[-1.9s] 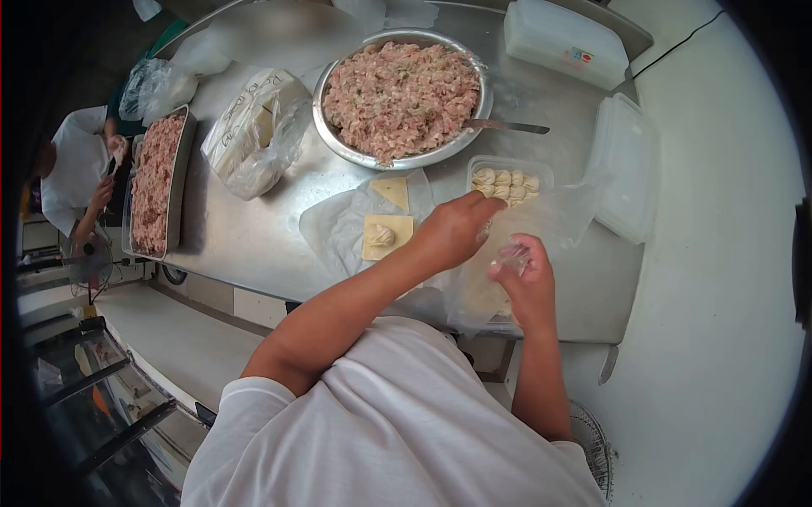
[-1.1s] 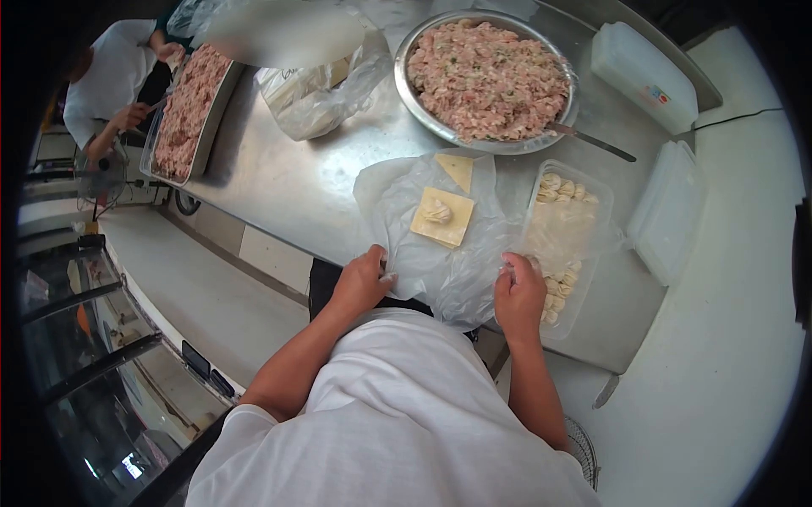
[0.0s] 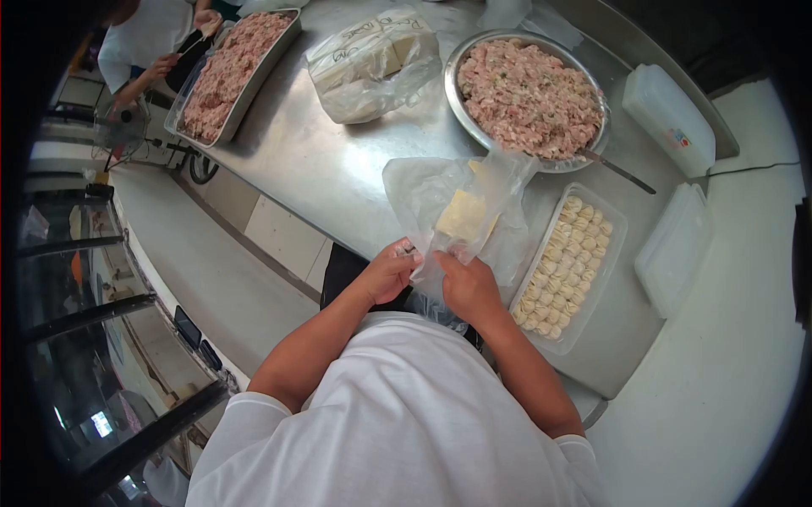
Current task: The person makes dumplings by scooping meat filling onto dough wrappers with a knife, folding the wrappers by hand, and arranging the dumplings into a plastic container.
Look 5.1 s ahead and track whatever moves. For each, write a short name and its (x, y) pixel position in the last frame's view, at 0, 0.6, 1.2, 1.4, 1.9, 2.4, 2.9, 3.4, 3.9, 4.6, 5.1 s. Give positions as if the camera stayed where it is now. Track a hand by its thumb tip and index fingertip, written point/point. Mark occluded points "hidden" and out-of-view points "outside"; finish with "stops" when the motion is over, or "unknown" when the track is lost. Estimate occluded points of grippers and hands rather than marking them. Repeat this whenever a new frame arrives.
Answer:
clear plastic sheet: (472, 222) (466, 222) (467, 243) (478, 233) (472, 251) (453, 261) (462, 250) (467, 244) (458, 252) (483, 231) (461, 251)
left hand: (420, 252)/(431, 235) (426, 243)/(434, 236) (428, 239)/(437, 238) (430, 244)/(438, 242) (418, 229)/(427, 224) (434, 236)/(437, 231) (436, 240)/(436, 236) (414, 226)/(431, 225) (430, 239)/(433, 242) (426, 237)/(431, 241) (419, 231)/(432, 235)
right hand: (450, 269)/(437, 249) (459, 261)/(461, 244) (443, 219)/(448, 221) (463, 190)/(468, 191) (466, 213)/(478, 212) (442, 231)/(446, 229) (444, 211)/(452, 212) (458, 204)/(466, 205) (449, 205)/(456, 207) (498, 179)/(509, 181) (470, 208)/(478, 211)

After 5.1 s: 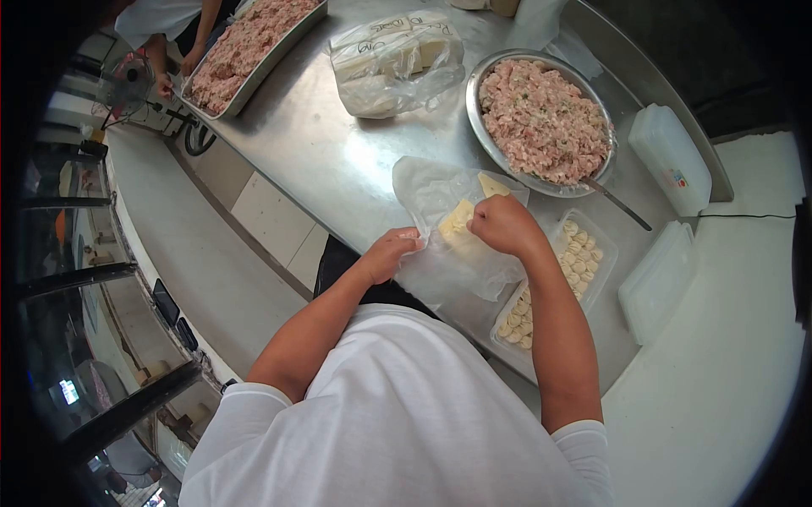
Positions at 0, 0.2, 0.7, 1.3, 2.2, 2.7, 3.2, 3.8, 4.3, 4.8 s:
clear plastic sheet: (459, 260) (457, 259) (462, 260) (442, 275) (442, 259) (460, 248) (474, 247) (469, 247) stops
left hand: (420, 235)/(431, 240) (433, 245)/(434, 242) (429, 238)/(430, 241) (422, 229)/(427, 235) (424, 250)/(427, 246) (425, 250)/(428, 245) (408, 234)/(422, 231) (411, 233)/(425, 232) (410, 238)/(426, 235) (425, 238)/(424, 244)
right hand: (474, 220)/(481, 223) (465, 223)/(469, 226) (473, 238)/(471, 235) (452, 260)/(463, 263) (450, 256)/(467, 240) (436, 266)/(435, 268) (453, 261)/(448, 269) (459, 255)/(454, 268) (447, 252)/(441, 265) (443, 259)/(441, 276)

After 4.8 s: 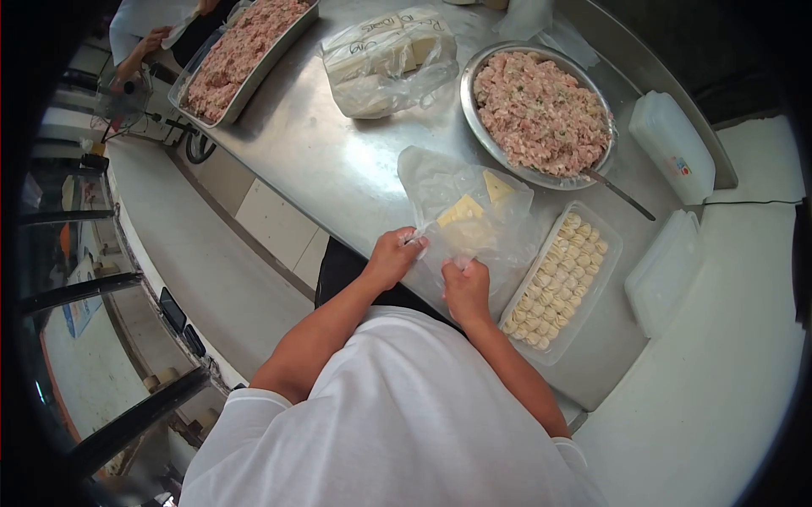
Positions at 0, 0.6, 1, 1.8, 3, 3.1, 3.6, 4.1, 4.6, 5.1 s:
clear plastic sheet: (467, 243) (459, 245) (460, 241) (463, 247) (482, 264) (500, 265) (562, 284) (552, 288) (548, 291) (554, 285)
left hand: (426, 237)/(425, 242) (402, 236)/(416, 233) (413, 245)/(425, 230) (406, 232)/(417, 235) (432, 211)/(418, 172) (492, 231)/(487, 189) (575, 248)/(587, 243) (577, 243)/(590, 241) (582, 276)/(601, 260) (605, 267)/(623, 252)
right hand: (444, 257)/(443, 274) (460, 258)/(464, 263) (447, 254)/(450, 257) (462, 264)/(467, 271) (486, 300)/(494, 312) (494, 312)/(506, 320) (568, 338)/(573, 354) (546, 352)/(550, 349) (541, 341)/(557, 333) (517, 333)/(517, 317)

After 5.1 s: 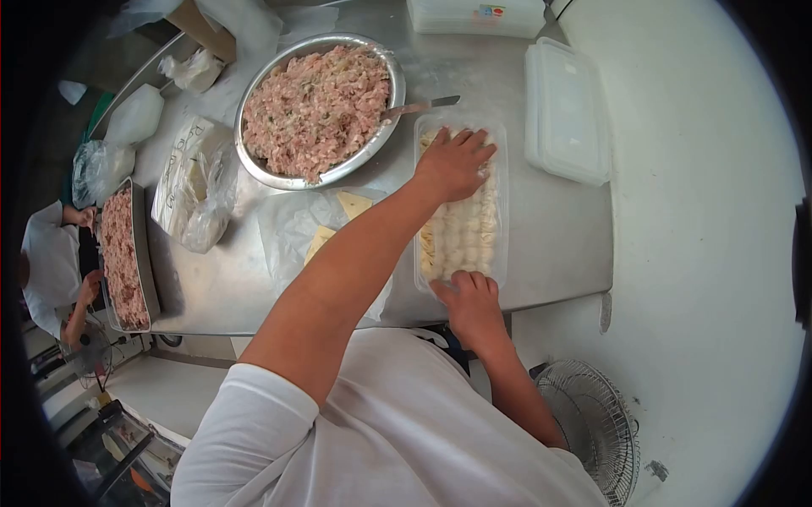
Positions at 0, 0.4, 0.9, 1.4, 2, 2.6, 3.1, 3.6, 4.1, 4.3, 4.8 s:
clear plastic sheet: (463, 222) (463, 216) (466, 216) (466, 205) (458, 180) stops
metal knife: (421, 106) (421, 106) (421, 106) (421, 106) (421, 106) (403, 105) (508, 179) (531, 195) (525, 189) (503, 162) (398, 128)
folded dumpling: hidden hidden hidden hidden hidden (318, 262) (348, 249) (488, 250) (488, 256) (482, 255) (482, 255)
left hand: (485, 170)/(492, 140) (482, 162)/(492, 135) (494, 159)/(492, 129) (491, 154)/(488, 121) (420, 223)/(424, 200) (326, 275)/(312, 242) (356, 258)/(344, 241) (481, 253)/(484, 245) (476, 256)/(483, 247) (439, 253)/(451, 238) (341, 280)/(336, 267)
right hand: (451, 299)/(439, 285) (440, 302)/(436, 284) (436, 304)/(436, 271) (443, 294)/(442, 262) (439, 269)/(433, 244) (425, 101)/(426, 105) (502, 207)/(506, 210) (505, 221)/(509, 217) (506, 222)/(507, 218) (518, 205)/(514, 189) (430, 133)/(416, 126)

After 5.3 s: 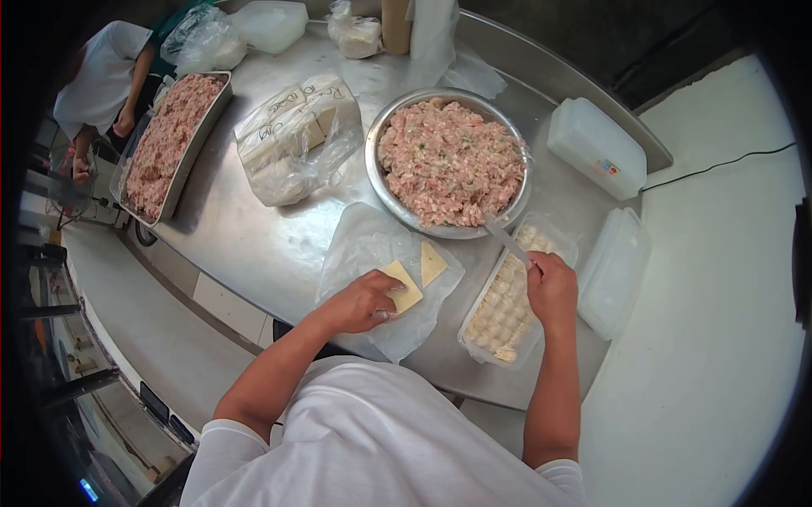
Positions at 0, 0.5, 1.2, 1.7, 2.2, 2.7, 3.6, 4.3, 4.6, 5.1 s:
metal knife: (511, 245) (492, 249) (478, 257) (467, 239) (443, 283) (429, 281) (451, 264) (452, 279) (462, 309) (543, 315)
dumpling wrapper with filling: (397, 288) (400, 287) (394, 241) (391, 244) (391, 250) (404, 252) (416, 244) (418, 248) (427, 283) (512, 311)
left hand: (389, 315)/(393, 309) (388, 314)/(392, 309) (367, 222)/(390, 215) (367, 226)/(388, 221) (368, 230)/(393, 228) (371, 230)/(406, 230) (392, 220)/(415, 216) (411, 249)/(427, 234) (437, 295)/(440, 265) (535, 311)/(533, 299)
right hand: (532, 260)/(528, 252) (513, 264)/(511, 257) (501, 276)/(497, 263) (498, 266)/(491, 251) (477, 304)/(467, 291) (467, 301)/(459, 288) (487, 285)/(478, 272) (495, 310)/(491, 297) (499, 335)/(494, 321) (514, 332)/(503, 324)

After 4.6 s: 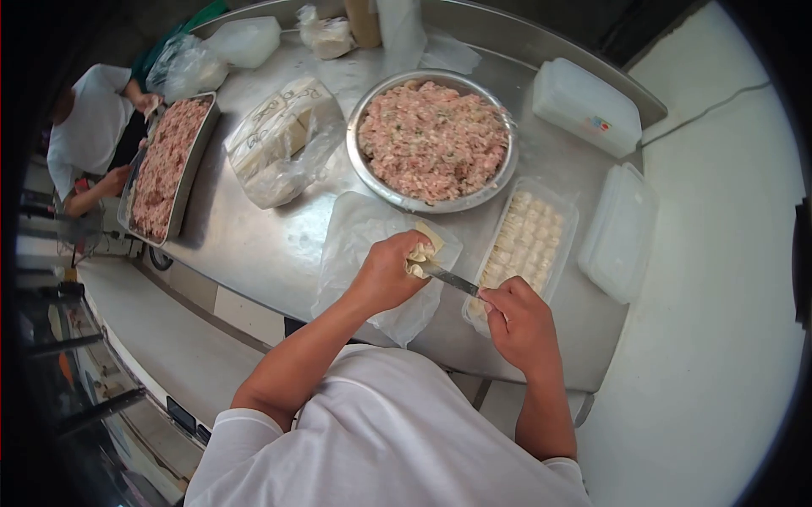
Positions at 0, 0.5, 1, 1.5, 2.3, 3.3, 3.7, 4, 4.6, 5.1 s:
metal knife: (457, 281) (547, 280) (547, 341) (552, 336) (485, 202) (440, 243) (487, 205) (468, 206) (460, 212) (437, 253)
dumpling wrapper with filling: (417, 259) (506, 277) (509, 319) (510, 324) (498, 321) (498, 321) (498, 321) (498, 321) (498, 321) hidden
square dough wrapper: hidden (395, 274) (395, 274) (395, 274) (396, 267) (411, 231) (390, 244) (384, 244) (395, 239) (385, 236)
left hand: (429, 270)/(427, 239) (530, 274)/(529, 262) (507, 328)/(517, 320) (501, 321)/(514, 318) (404, 286)/(406, 269) (385, 211)/(408, 206) (371, 234)/(396, 220) (366, 236)/(388, 219) (375, 221)/(392, 215) (362, 219)/(383, 214)
right hand: (496, 303)/(488, 289) (512, 299)/(502, 293) (533, 333)/(533, 327) (530, 333)/(534, 330) (519, 225)/(506, 208) (481, 261)/(465, 249) (526, 224)/(510, 208) (505, 219)/(491, 207) (497, 235)/(483, 220) (480, 276)/(467, 262)

